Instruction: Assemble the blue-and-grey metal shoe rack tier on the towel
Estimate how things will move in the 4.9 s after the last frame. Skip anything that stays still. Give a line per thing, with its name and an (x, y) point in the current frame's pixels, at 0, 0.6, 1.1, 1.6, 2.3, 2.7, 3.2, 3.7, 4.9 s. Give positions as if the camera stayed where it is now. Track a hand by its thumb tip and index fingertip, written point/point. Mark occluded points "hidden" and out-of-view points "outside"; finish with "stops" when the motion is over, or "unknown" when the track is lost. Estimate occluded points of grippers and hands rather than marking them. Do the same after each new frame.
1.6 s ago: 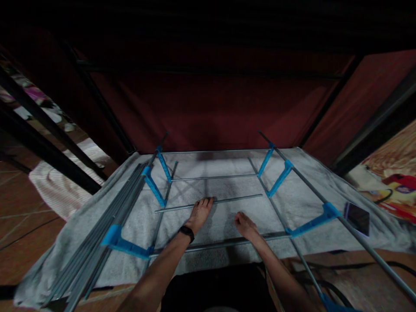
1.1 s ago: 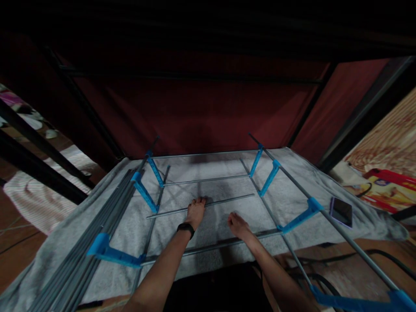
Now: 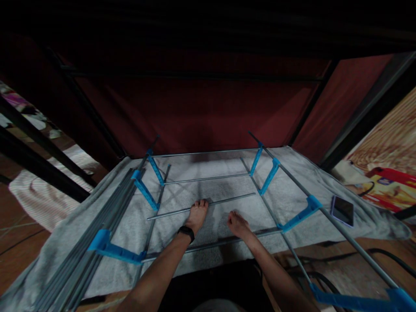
grey metal rod: (202, 205) (200, 205) (196, 211) (204, 208) (210, 212) (207, 212) (205, 212) (201, 213) (191, 206)
left hand: (202, 208)/(206, 204) (200, 211)/(206, 206) (197, 218)/(204, 212) (199, 217)/(207, 209) (192, 220)/(198, 207) (185, 222)/(190, 209) (190, 219)/(199, 212) (190, 219)/(198, 214) (182, 215)/(188, 207)
right hand: (231, 221)/(229, 220) (233, 223)/(230, 223) (235, 227)/(230, 228) (250, 224)/(250, 218) (247, 211)/(247, 212) unknown

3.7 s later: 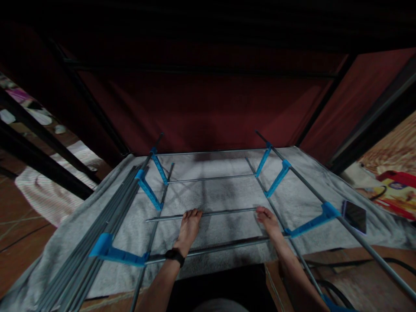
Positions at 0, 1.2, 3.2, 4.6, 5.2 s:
grey metal rod: (205, 214) (195, 207) (226, 204) (221, 196) (223, 189)
left hand: (194, 220)/(203, 215) (186, 216)/(192, 207) (203, 211)/(212, 205) (186, 206)/(186, 193) (174, 203)/(167, 193)
right hand: (259, 213)/(259, 211) (268, 192)/(267, 191) (267, 209)/(268, 203) (240, 203)/(233, 199) (238, 195)/(233, 191)

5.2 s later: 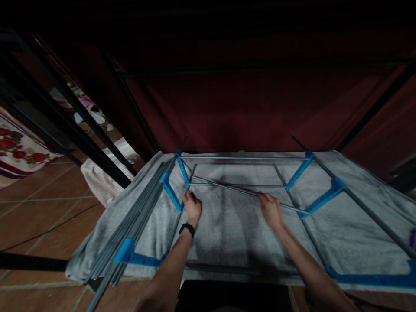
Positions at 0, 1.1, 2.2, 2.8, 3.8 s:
grey metal rod: (246, 192) (246, 189) (246, 188) (246, 188) (241, 179)
right hand: (262, 201)/(256, 196) (259, 195)/(255, 190) (260, 194)/(255, 188) (260, 194)/(254, 188) (258, 183)/(252, 178)

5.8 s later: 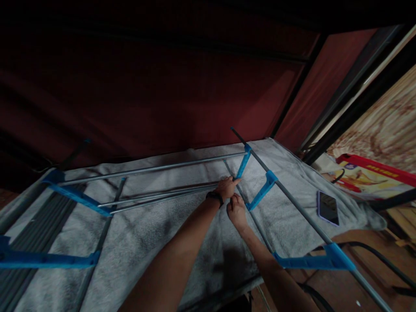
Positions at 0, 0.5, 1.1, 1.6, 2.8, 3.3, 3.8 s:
left hand: (234, 190)/(240, 182) (237, 184)/(239, 183) (243, 180)/(235, 177) (239, 179)/(234, 178) (240, 176)/(233, 178) (239, 174)/(233, 176) unknown

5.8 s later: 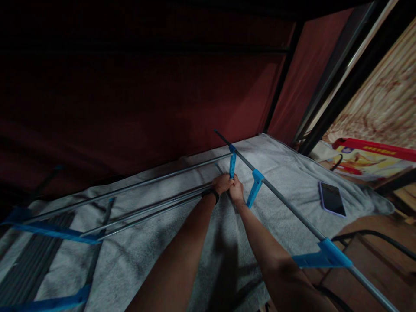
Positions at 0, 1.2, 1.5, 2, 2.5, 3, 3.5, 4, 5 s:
left hand: (233, 181)/(231, 182) (233, 179)/(230, 179) (233, 179)/(229, 179) (237, 178)/(230, 180) (235, 174)/(229, 175) (234, 170)/(229, 169) stops

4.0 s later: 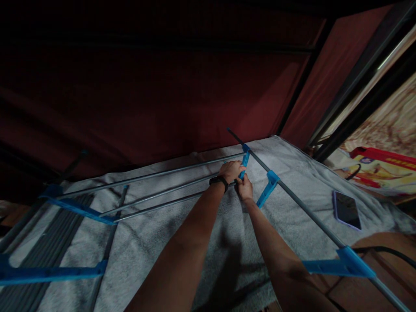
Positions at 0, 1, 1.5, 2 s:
left hand: (245, 168)/(241, 169) (247, 169)/(241, 169) (245, 168)/(239, 169) (213, 206)/(214, 210)

